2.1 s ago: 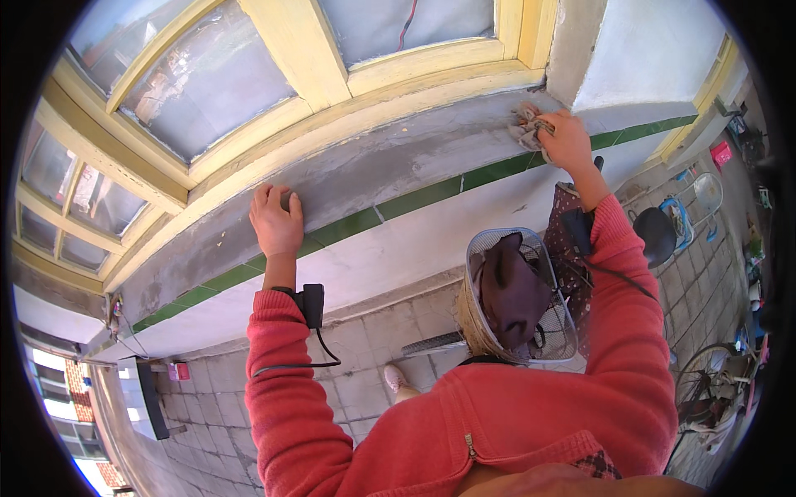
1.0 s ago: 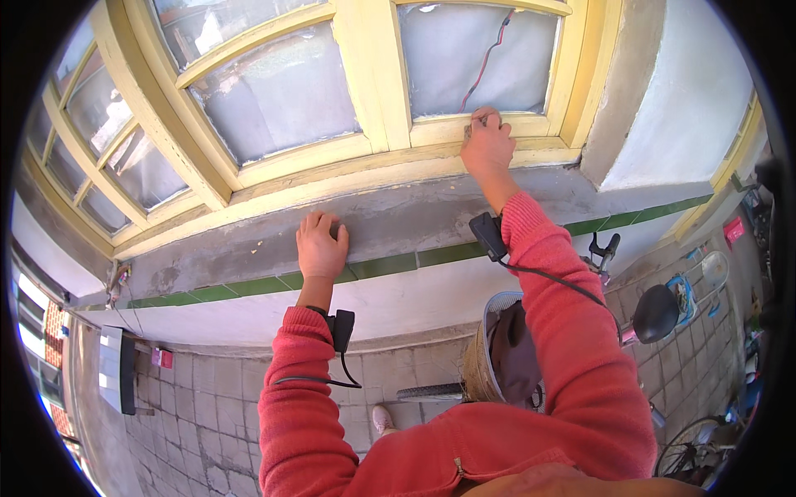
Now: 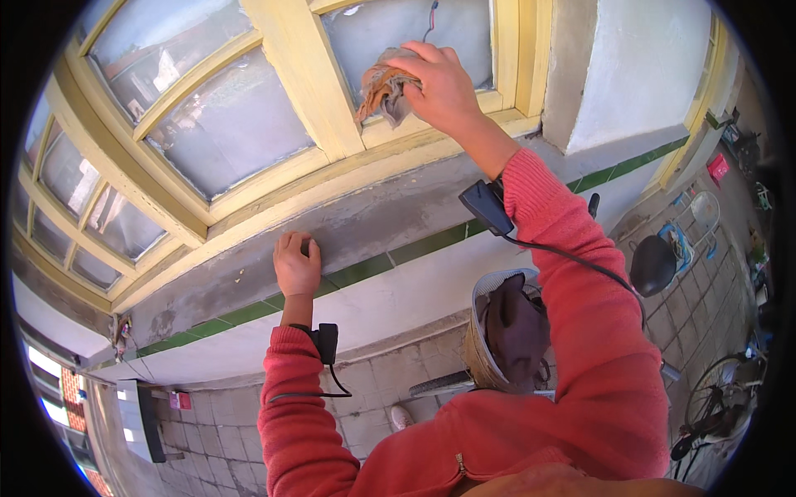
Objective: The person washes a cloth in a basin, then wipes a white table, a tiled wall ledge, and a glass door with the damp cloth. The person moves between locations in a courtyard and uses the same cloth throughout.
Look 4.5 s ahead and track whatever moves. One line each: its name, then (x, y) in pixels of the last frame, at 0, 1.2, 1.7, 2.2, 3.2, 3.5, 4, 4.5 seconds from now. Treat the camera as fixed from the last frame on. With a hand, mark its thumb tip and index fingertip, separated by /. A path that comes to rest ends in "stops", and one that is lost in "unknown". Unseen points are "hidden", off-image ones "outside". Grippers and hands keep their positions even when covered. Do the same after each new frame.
grey and orange cloth: (386, 87) (446, 220) (592, 166) (499, 191) outside outside (615, 478) (652, 455)
left hand: (312, 243)/(308, 239) (305, 242)/(304, 239) (305, 242)/(304, 239) (309, 240)/(307, 236) (368, 412)/(361, 405) (477, 429)/(475, 420) (545, 421)/(537, 421) (554, 394)/(546, 404)
right hand: (411, 91)/(393, 70) (483, 217)/(470, 206) (608, 168)/(603, 160) (495, 230)/(489, 214) outside outside outside (657, 458)/(654, 457)

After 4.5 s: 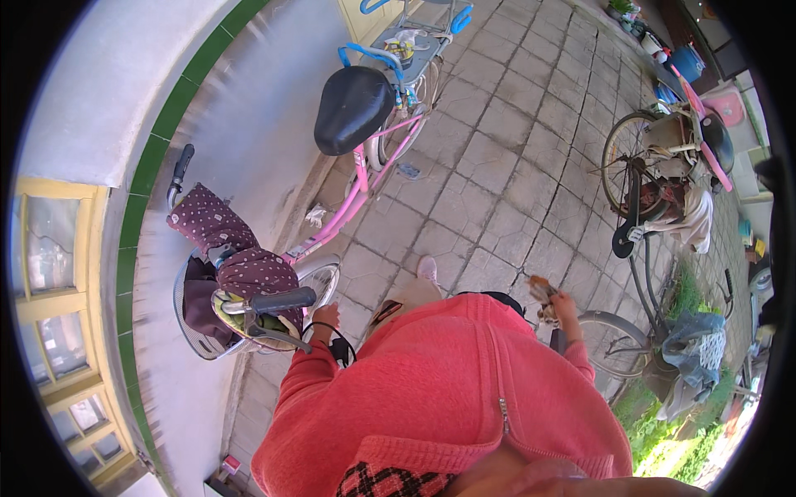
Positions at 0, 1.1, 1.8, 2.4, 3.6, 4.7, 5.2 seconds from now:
grey and orange cloth: (544, 296) (487, 60) (405, 43) (397, 7) (137, 145) outside outside
left hand: (336, 300)/(338, 312) (428, 103)/(405, 104) (348, 52)/(338, 50) (362, 43)/(335, 49) (152, 110)/(139, 139) outside outside
right hand: (553, 298)/(549, 297) (498, 50)/(480, 55) (416, 29)/(405, 41) outside/(391, 5) (421, 38)/(418, 46) (447, 17)/(441, 25) (446, 21)/(441, 28)

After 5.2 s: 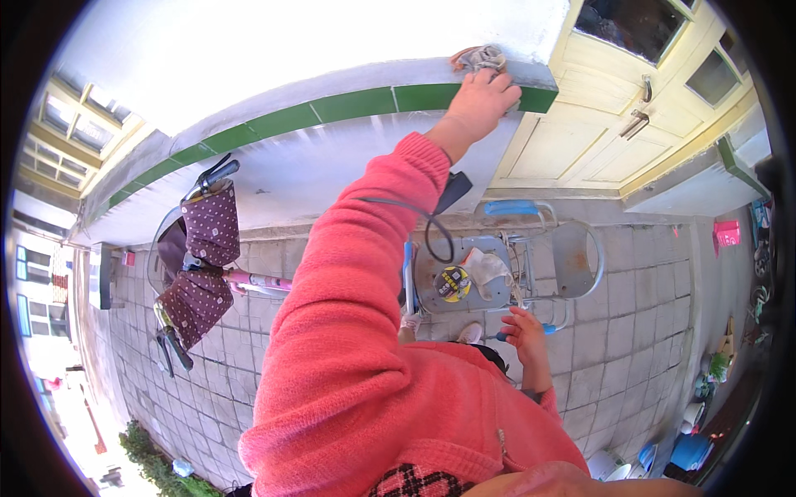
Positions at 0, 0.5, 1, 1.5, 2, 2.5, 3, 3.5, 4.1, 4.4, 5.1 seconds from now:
grey and orange cloth: (480, 61) (255, 108) (197, 147) (286, 118) (496, 106) (507, 91) (312, 115) (273, 171) (573, 422) (576, 452) (637, 374)
left hand: (500, 107)/(515, 95) (284, 130)/(276, 108) (191, 142)/(183, 142) (296, 106)/(274, 115) (517, 131)/(524, 104) (498, 124)/(520, 119) (320, 137)/(332, 127) (260, 168)/(260, 152) (581, 415)/(590, 409) (572, 452)/(592, 441) (632, 343)/(629, 330)
right hand: (517, 316)/(512, 308) (516, 308)/(515, 303) (515, 306)/(514, 306) (505, 310)/(504, 307) (525, 325)/(522, 316) (539, 339)/(536, 332) (516, 321)/(514, 312) (491, 335)/(491, 325) (582, 438)/(582, 406) (585, 462)/(581, 438) (648, 376)/(639, 371)

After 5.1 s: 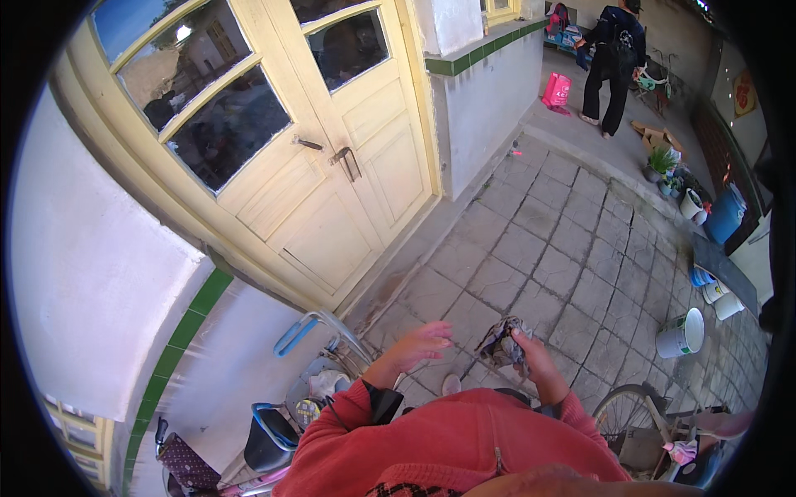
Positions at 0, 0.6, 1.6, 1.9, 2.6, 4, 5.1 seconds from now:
grey and orange cloth: (502, 344) (504, 256) (424, 157) (416, 111) hidden outside (300, 10)
left hand: (445, 341)/(449, 326) (468, 254)/(468, 250) (400, 156)/(404, 149) (335, 152)/(328, 155) (304, 157)/(306, 159) stops
right hand: (516, 333)/(506, 337) (518, 250)/(509, 254) (431, 148)/(416, 153) (423, 106)/(411, 106) unknown

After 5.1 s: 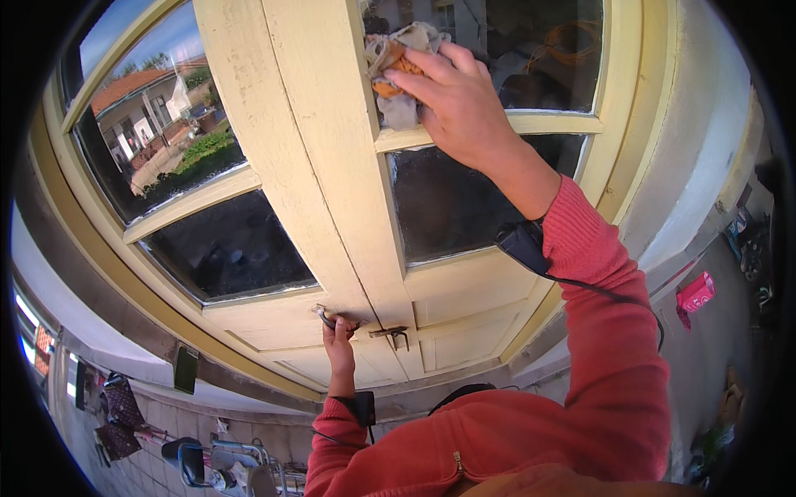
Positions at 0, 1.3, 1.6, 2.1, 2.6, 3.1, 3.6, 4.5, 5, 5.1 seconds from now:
grey and orange cloth: (400, 68) outside hidden hidden hidden outside hidden hidden hidden hidden
left hand: (340, 319)/(342, 320) (344, 318)/(345, 317) (344, 319)/(345, 317) (347, 318)/(346, 317) (342, 319)/(343, 318) (346, 315)/(345, 315) (366, 326)/(362, 316) (369, 335)/(378, 320) stops

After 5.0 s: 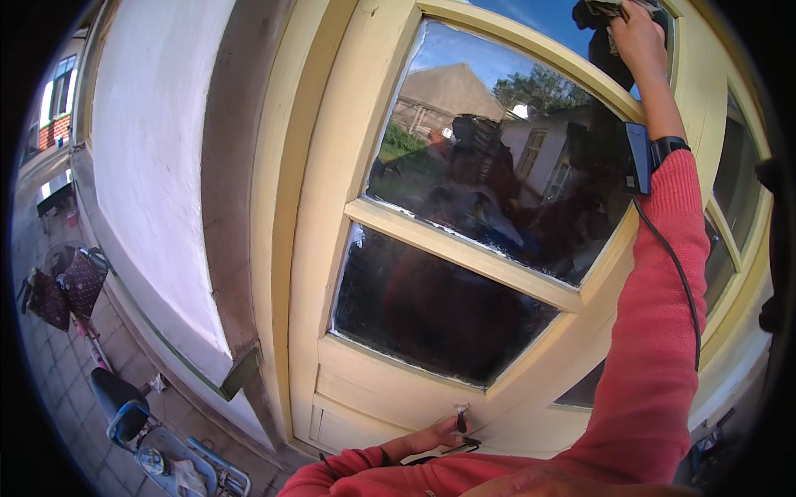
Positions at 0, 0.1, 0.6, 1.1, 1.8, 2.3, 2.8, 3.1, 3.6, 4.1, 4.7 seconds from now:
grey and orange cloth: (612, 10) (617, 13) (657, 59) (634, 97) (583, 163) (550, 220) (468, 162) (416, 154) (411, 165) (586, 225) (487, 434)
right hand: (615, 14)/outside (627, 19)/outside (653, 58)/(651, 38) (474, 85)/(454, 58) (600, 165)/(588, 132) (571, 241)/(554, 218) (500, 150)/(487, 127) (453, 139)/(446, 123) (446, 181)/(431, 164) (608, 250)/(610, 218) (506, 440)/(506, 418)

